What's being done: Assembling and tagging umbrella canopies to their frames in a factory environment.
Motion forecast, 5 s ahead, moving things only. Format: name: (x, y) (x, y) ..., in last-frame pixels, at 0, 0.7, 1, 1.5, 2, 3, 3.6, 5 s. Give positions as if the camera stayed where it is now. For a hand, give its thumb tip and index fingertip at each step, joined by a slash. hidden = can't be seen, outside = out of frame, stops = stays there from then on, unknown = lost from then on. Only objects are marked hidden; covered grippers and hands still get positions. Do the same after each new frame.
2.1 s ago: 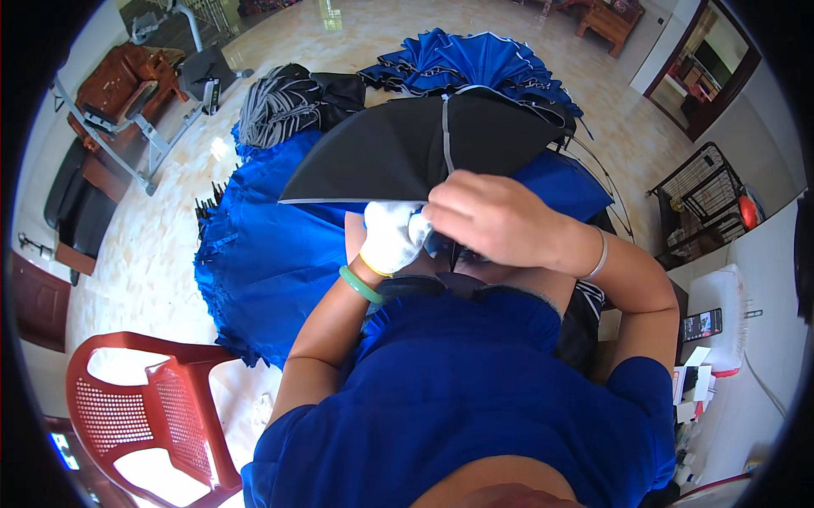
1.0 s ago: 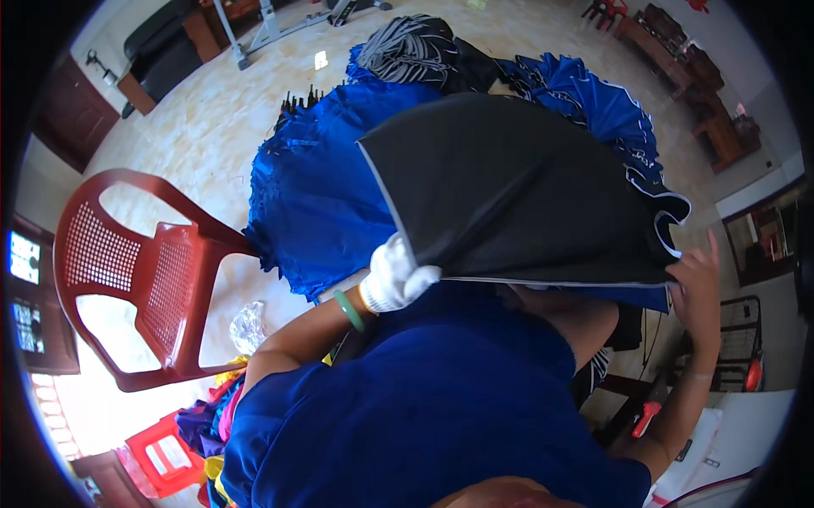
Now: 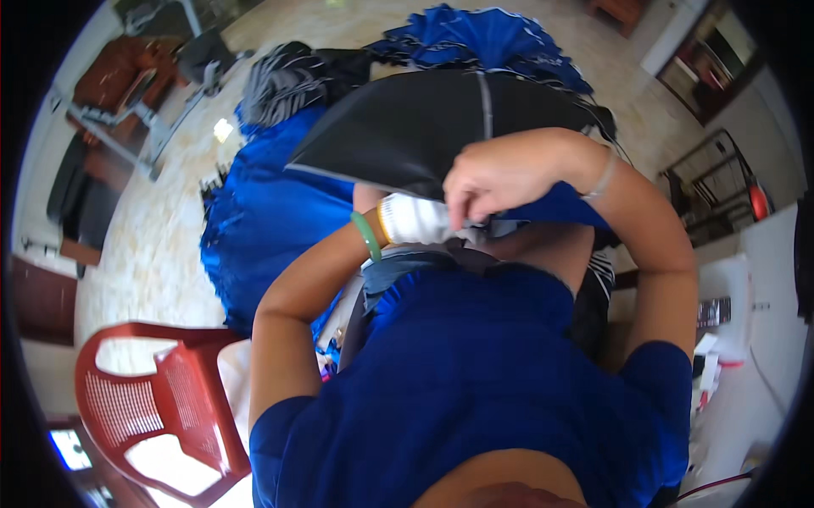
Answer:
black and blue double-layer umbrella: (452, 133) (458, 131) (458, 130) (454, 129) (451, 125) (458, 137) (494, 170) (484, 146)
left hand: (460, 236)/(480, 219) (465, 172)/(480, 169) (467, 164)/(483, 164) (481, 162)/(490, 166) (475, 166)/(477, 166) (479, 199)/(485, 171) (354, 238)/(352, 226) (460, 234)/(458, 230)
right hand: (479, 225)/(465, 228) (488, 162)/(479, 155) (490, 152)/(483, 148) (493, 150)/(488, 143) (500, 168)/(492, 156) (502, 227)/(501, 215) (612, 270)/(623, 272) (504, 258)/(507, 252)

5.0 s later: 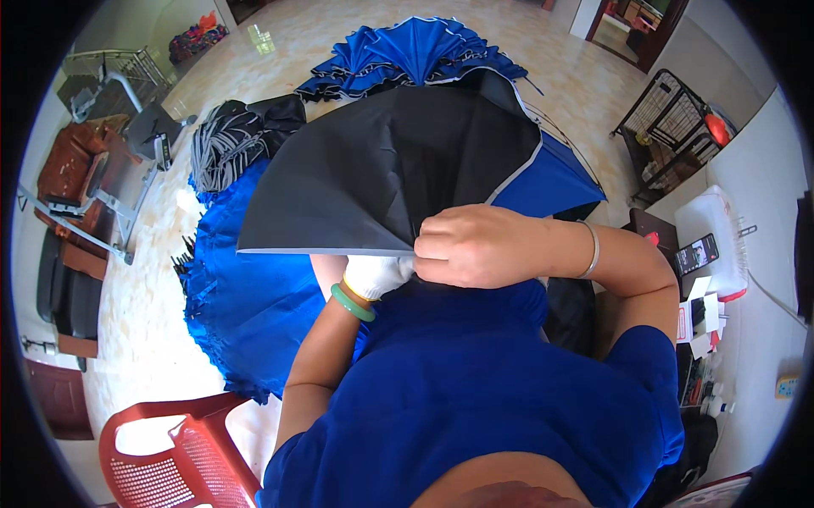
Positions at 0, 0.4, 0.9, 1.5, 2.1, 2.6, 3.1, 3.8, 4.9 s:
black and blue double-layer umbrella: (407, 165) (450, 161) (454, 161) (447, 173) (531, 186) (471, 144) (476, 145) (464, 162) (522, 182)
left hand: (412, 253)/(410, 250) (385, 244)/(377, 229) (351, 241)/(343, 227) (341, 275)/(326, 261) (260, 256)/(241, 246) (415, 260)/(432, 238) (400, 225)/(391, 215) (387, 240)/(368, 218) (282, 253)/(256, 240)
right hand: (440, 272)/(440, 266) (420, 265)/(428, 253) (397, 267)/(406, 254) (528, 164)/(526, 159) (492, 275)/(504, 271) (427, 255)/(415, 255) (426, 249)/(423, 245) (406, 267)/(415, 248) (471, 254)/(453, 238)

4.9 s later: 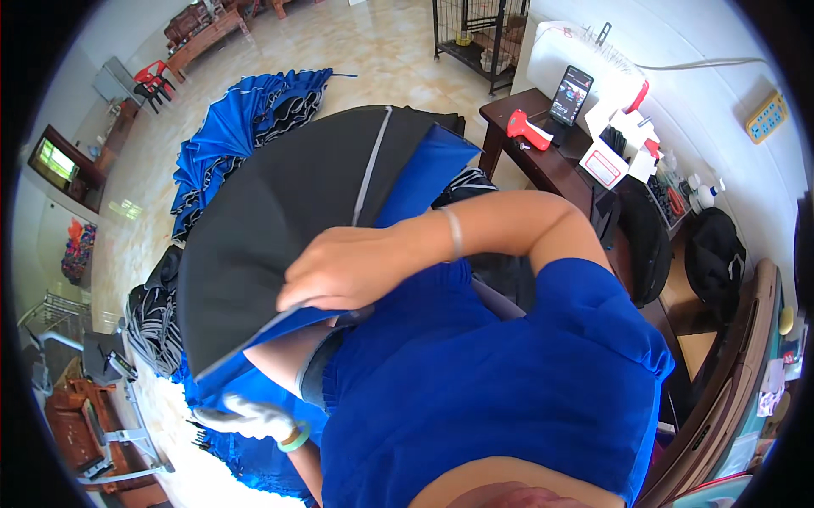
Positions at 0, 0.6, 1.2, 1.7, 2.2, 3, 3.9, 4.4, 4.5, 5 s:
black and blue double-layer umbrella: (305, 216) (283, 197) (284, 214) (277, 224) (278, 273) (257, 254) (244, 258) (241, 247) (232, 242) (197, 184)
left hand: (231, 396)/(212, 400) (307, 339)/(305, 328) (252, 338)/(249, 340) (262, 345)/(251, 338) (277, 418)/(263, 415) (330, 325)/(328, 309) (305, 297)/(299, 294) (290, 288)/(292, 283) (262, 280)/(267, 273) (134, 161)/(131, 168)
right hand: (316, 308)/(291, 310) (304, 344)/(304, 348) (254, 364)/(255, 352) (273, 369)/(265, 355) (384, 232)/(380, 215) (330, 325)/(329, 325) (305, 309)/(294, 305) (315, 314)/(295, 311) (353, 356)/(335, 362) (579, 413)/(577, 418)

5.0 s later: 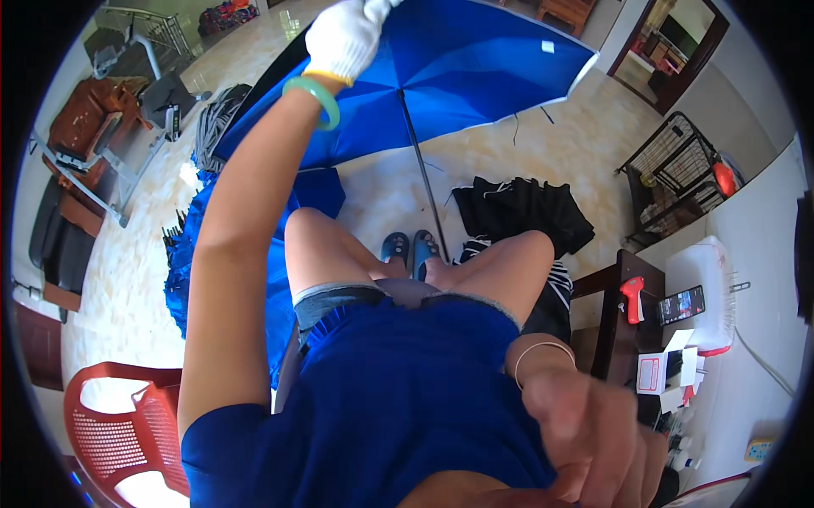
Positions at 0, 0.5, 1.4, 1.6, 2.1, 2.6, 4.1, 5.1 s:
black and blue double-layer umbrella: (407, 83) (384, 81) (353, 47) (322, 55) (318, 41) (347, 44) outside (417, 69)
left hand: (381, 7)/(369, 9) outside (374, 106)/(362, 101) (358, 65)/(372, 76) (344, 37)/(344, 62) (395, 143)/(407, 147) (426, 220)/(417, 211) (398, 284)/(397, 279)
right hand: outside (436, 245)/(451, 230) (426, 235)/(426, 237) (446, 279)/(442, 273) (432, 273)/(435, 272) (416, 259)/(421, 261) (445, 30)/(454, 40) (582, 438)/(510, 418)

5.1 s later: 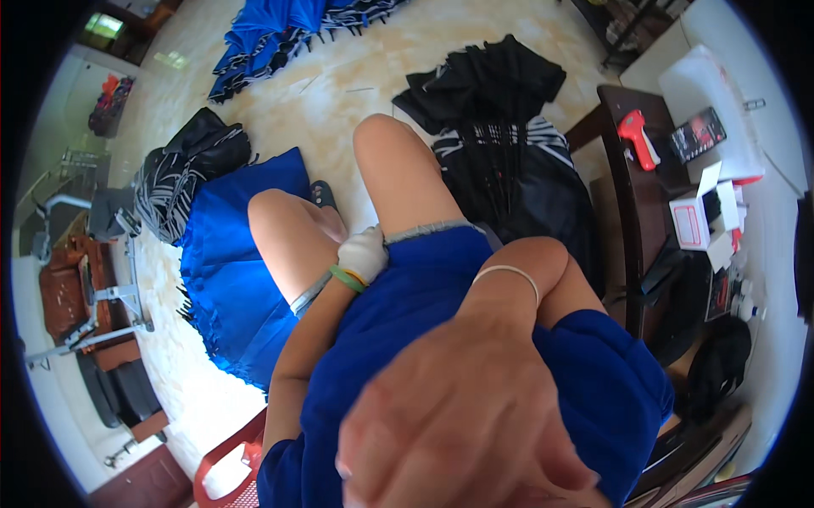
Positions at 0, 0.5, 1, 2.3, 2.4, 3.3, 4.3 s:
umbrella frame with black canopy: hidden hidden (460, 112) (356, 262) (353, 262) (383, 218) (387, 210)
blue canopy fabric: (235, 267) (235, 267) (235, 267) (235, 267) (235, 267) (235, 267) (245, 298)
left hand: (379, 244)/(376, 238) (365, 249)/(364, 245) (365, 249)/(366, 244) (328, 289)/(311, 268) (325, 289)/(310, 269) (313, 336)/(329, 335) (311, 260)/(310, 262)
right hand: (577, 477)/outside (521, 204)/(517, 203) (472, 192)/(474, 195) (531, 175)/(517, 156) (528, 169)/(513, 149) (428, 196)/(411, 174) (431, 200)/(422, 180)

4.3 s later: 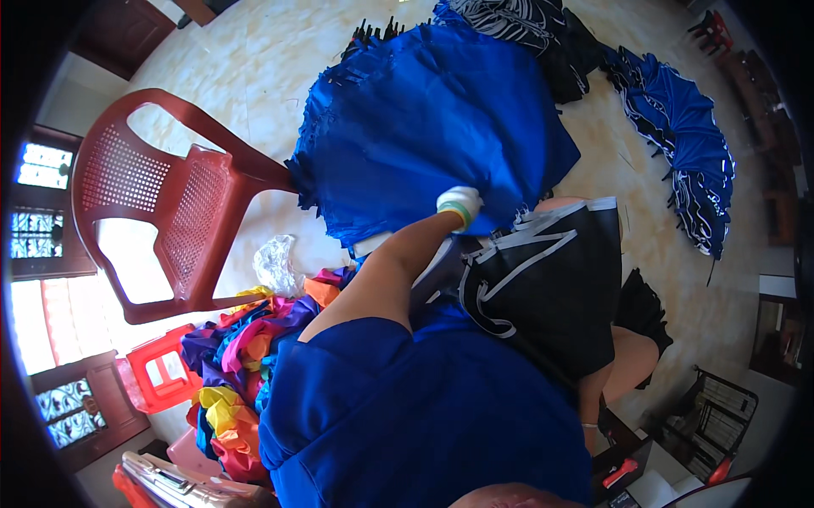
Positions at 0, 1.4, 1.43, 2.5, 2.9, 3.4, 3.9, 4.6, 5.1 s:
umbrella frame with black canopy: (560, 298) (563, 326) stops
blue canopy fabric: (432, 133) (534, 189) (539, 194) (509, 222) (563, 106) (662, 154) (678, 220) (654, 203) (670, 229)
left hand: (477, 201)/(470, 197) (543, 287)/(554, 248) (552, 259)/(553, 210) (483, 182)/(485, 181) (293, 19)/(330, 12) unknown
right hand: (584, 349)/(595, 335) (544, 206)/(548, 182) (537, 215)/(541, 188) (552, 212)/(546, 210) (743, 209)/(742, 208) (737, 209)/(744, 187) (765, 308)/(784, 298) (722, 266)/(723, 232) (734, 281)/(747, 255)

